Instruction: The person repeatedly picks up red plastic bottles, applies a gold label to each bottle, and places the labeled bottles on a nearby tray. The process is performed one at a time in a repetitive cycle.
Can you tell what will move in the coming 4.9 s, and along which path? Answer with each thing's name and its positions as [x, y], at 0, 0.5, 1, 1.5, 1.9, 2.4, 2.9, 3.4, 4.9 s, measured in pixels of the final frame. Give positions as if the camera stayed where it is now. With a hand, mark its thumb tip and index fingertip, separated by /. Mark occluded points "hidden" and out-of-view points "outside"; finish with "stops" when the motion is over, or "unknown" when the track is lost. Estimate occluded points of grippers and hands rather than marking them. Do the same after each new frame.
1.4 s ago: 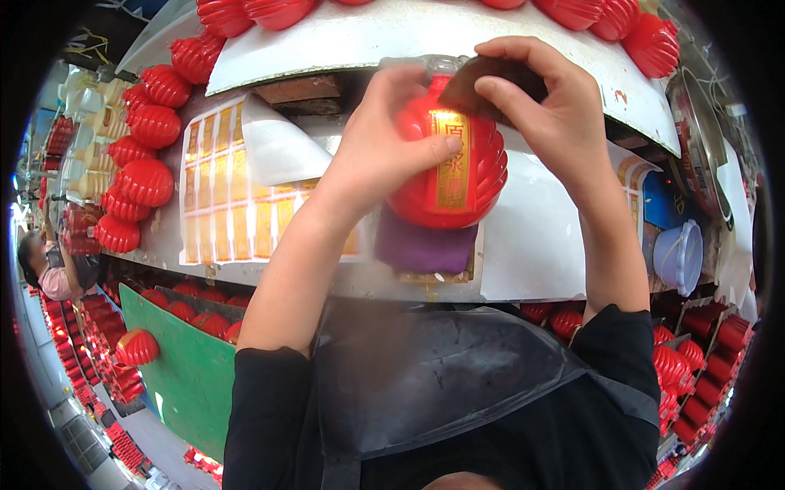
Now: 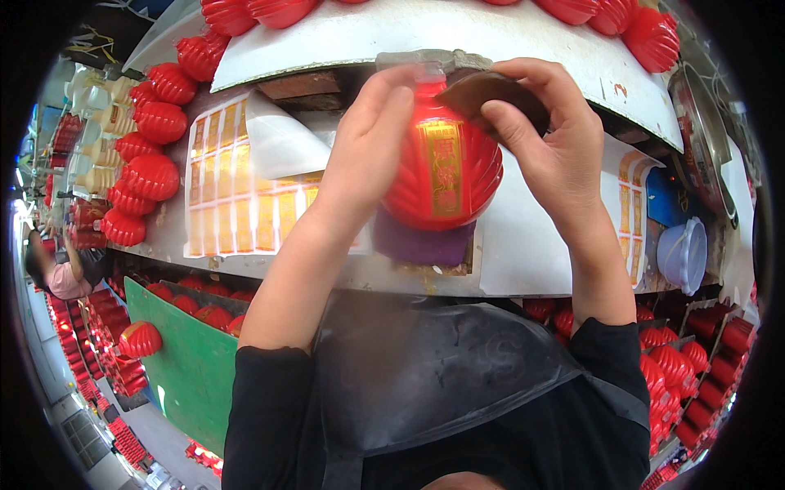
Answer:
red plastic bottle with gold label: [442, 159] [437, 155] [434, 148] [431, 158] [406, 164] [306, 255] [241, 323] [219, 356] [144, 369]
dark brown scraper card: [491, 98] [469, 128] [455, 220] [426, 195] [456, 183] [314, 270] [204, 337] [187, 368] [447, 166]
left hand: [413, 93]/[416, 71] [425, 81]/[419, 68] [404, 80]/[404, 65] [411, 85]/[412, 78] [364, 99]/[362, 92] [202, 254]/[210, 226] [160, 346]/[161, 327] [159, 383]/[158, 371] [120, 362]/[118, 378]
right hand: [488, 104]/[491, 72] [491, 156]/[489, 145] [458, 238]/[449, 238] [445, 225]/[432, 216] [444, 192]/[440, 167] [322, 250]/[301, 217] [204, 328]/[176, 323] [184, 362]/[163, 354] [449, 153]/[433, 126]

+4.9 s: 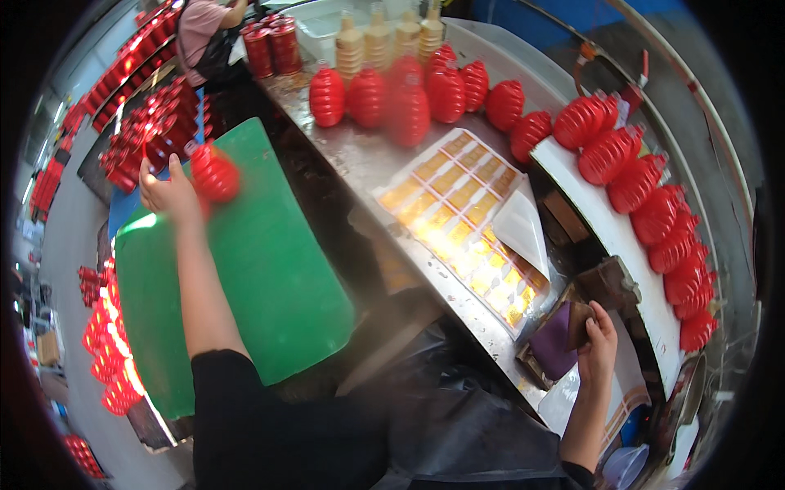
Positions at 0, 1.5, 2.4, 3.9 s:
dark brown scraper card: [579, 325] [700, 408] [665, 427] [573, 380]
red ribbed plastic bottle: hidden [651, 227] [662, 287] [588, 316]
red ribbed plastic bottle: hidden [693, 374] [670, 404] [664, 295]
left hand: [176, 155]/[151, 159] [677, 180]/[668, 180] [686, 271]/[682, 263] [589, 309]/[591, 273]
right hand: [588, 320]/[590, 300] [719, 385]/[713, 389] [676, 414]/[672, 421] [591, 338]/[603, 321]

